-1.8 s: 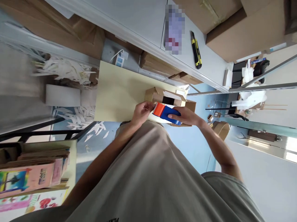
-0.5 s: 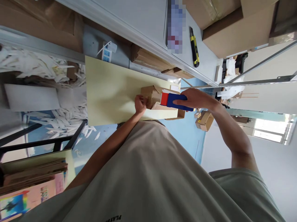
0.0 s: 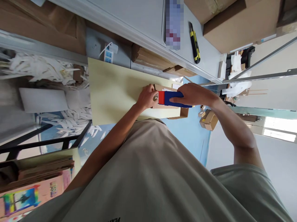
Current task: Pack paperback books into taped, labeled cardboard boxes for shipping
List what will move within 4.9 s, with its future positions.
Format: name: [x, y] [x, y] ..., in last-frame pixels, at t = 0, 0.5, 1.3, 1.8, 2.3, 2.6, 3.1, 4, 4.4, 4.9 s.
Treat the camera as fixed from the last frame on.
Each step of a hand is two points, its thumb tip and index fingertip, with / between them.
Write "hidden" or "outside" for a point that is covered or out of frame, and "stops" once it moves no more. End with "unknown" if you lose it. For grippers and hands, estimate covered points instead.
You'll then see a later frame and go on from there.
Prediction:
blue and orange tape dispenser: [174, 99] [185, 101] [175, 100] [187, 100] [195, 100] [199, 100] [187, 100] [213, 58] stops
left hand: [156, 100]/[158, 95] [154, 103]/[154, 97] [150, 95]/[146, 95] [148, 95]/[145, 94] [149, 95]/[147, 94] [149, 96]/[147, 96] [150, 95]/[147, 96] [196, 85]/[196, 79] [154, 97]/[148, 94] [154, 104]/[154, 101]
right hand: [168, 102]/[179, 101] [180, 102]/[188, 104] [173, 101]/[173, 99] [185, 101]/[185, 102] [192, 102]/[194, 103] [196, 102]/[197, 104] [183, 102]/[182, 102] [211, 66]/[211, 57] [177, 98]/[180, 94] [176, 98]/[178, 96]

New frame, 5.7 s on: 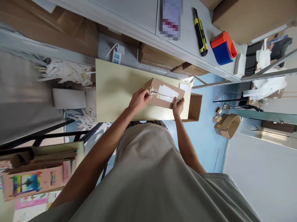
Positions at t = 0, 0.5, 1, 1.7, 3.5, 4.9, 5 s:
small brown cardboard box: [165, 94] [165, 95] [165, 95] [164, 97] [160, 96] stops
left hand: [150, 96]/[149, 97] [151, 97]/[150, 97] [150, 99]/[150, 98] [149, 94]/[147, 96] [181, 92]/[180, 86] [177, 96]/[174, 91] [177, 95]/[175, 91]

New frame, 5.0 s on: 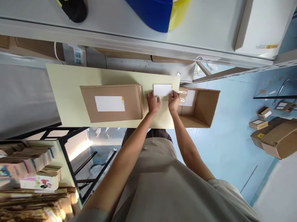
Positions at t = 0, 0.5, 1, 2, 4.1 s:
white adhesive label: [162, 90] [164, 87] [165, 87] [154, 87] [149, 88]
left hand: [157, 97]/[156, 90] [157, 91]/[155, 88] unknown
right hand: [171, 94]/[171, 91] [172, 89]/[172, 91] [174, 90]/[172, 91] [154, 80]/[155, 90] [157, 85]/[156, 90]

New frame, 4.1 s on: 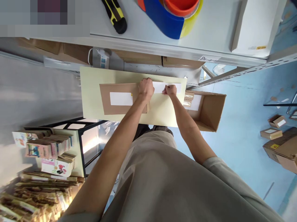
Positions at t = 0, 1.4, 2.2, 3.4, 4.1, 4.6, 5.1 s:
white adhesive label: [159, 87] [81, 99] [24, 106] [59, 103] [95, 101] [108, 102] [110, 103]
right hand: [165, 85]/[164, 89] [55, 107]/[84, 108] [0, 115]/[16, 114] [47, 105]/[71, 110] [86, 114]/[91, 115] [120, 105]/[126, 107] [118, 104]/[127, 108]

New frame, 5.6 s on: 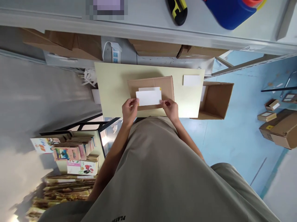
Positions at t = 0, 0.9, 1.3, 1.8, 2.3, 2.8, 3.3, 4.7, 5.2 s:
small brown cardboard box: [151, 92] [151, 92] [151, 92] [151, 92] [151, 92] [151, 92] [151, 92] [231, 118] [208, 108]
white adhesive label: [148, 97] [150, 93] [151, 93] [150, 93] [151, 94] [152, 94] [152, 94] [225, 108] [206, 101]
left hand: [138, 98]/[137, 101] [139, 94]/[140, 97] [139, 94]/[140, 97] [140, 94]/[141, 97] [140, 95]/[141, 97] [142, 98]/[139, 97] [133, 102]/[133, 97] [217, 126]/[214, 121] [200, 113]/[197, 109]
right hand: [159, 98]/[162, 104] [162, 96]/[162, 100] [161, 91]/[160, 93] [152, 89]/[151, 92] [145, 94]/[145, 96] [142, 90]/[145, 94] [177, 99]/[176, 98] [242, 122]/[240, 116] unknown

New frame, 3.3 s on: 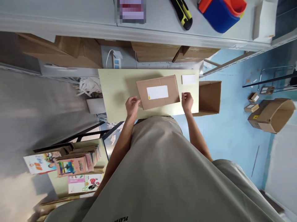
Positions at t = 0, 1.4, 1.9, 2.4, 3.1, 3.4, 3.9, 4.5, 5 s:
small brown cardboard box: [158, 92] [227, 107] [204, 104] [196, 102] hidden hidden hidden hidden hidden
white adhesive label: [157, 93] [220, 100] [201, 98] hidden hidden hidden hidden hidden hidden
left hand: [141, 102]/[139, 98] [217, 115]/[213, 112] [198, 109]/[195, 106] [196, 110]/[191, 105] [187, 126]/[183, 121] [148, 159]/[145, 149] [86, 196]/[87, 186] [42, 198]/[49, 190] [50, 172]/[53, 168]
right hand: [180, 95]/[179, 95] [236, 110]/[233, 105] unknown

